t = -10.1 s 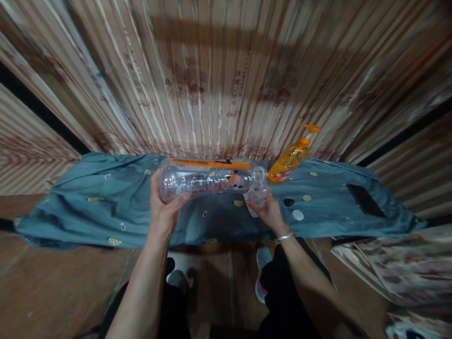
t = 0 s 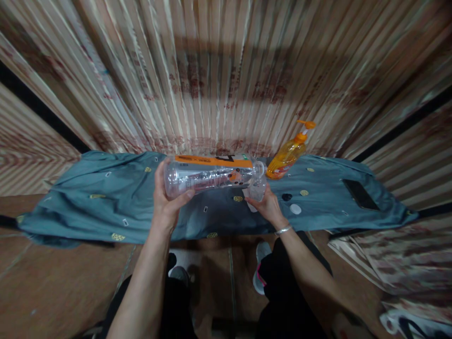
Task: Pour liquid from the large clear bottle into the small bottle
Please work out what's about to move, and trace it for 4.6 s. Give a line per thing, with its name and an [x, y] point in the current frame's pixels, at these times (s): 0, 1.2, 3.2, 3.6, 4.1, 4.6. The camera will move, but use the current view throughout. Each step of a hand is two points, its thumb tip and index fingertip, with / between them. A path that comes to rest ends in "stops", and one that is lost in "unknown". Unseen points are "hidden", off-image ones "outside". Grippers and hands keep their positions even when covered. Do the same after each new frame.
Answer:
left hand: [194, 194]/[170, 160] [195, 194]/[169, 160] [194, 192]/[169, 161] [193, 191]/[177, 168] [195, 192]/[175, 166] [194, 192]/[174, 165]

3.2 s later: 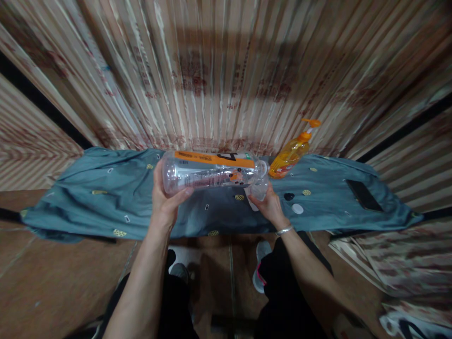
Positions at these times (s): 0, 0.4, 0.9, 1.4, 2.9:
left hand: [195, 189]/[170, 158] [195, 189]/[178, 165] [196, 190]/[177, 163] [195, 190]/[176, 162] [195, 188]/[177, 168]

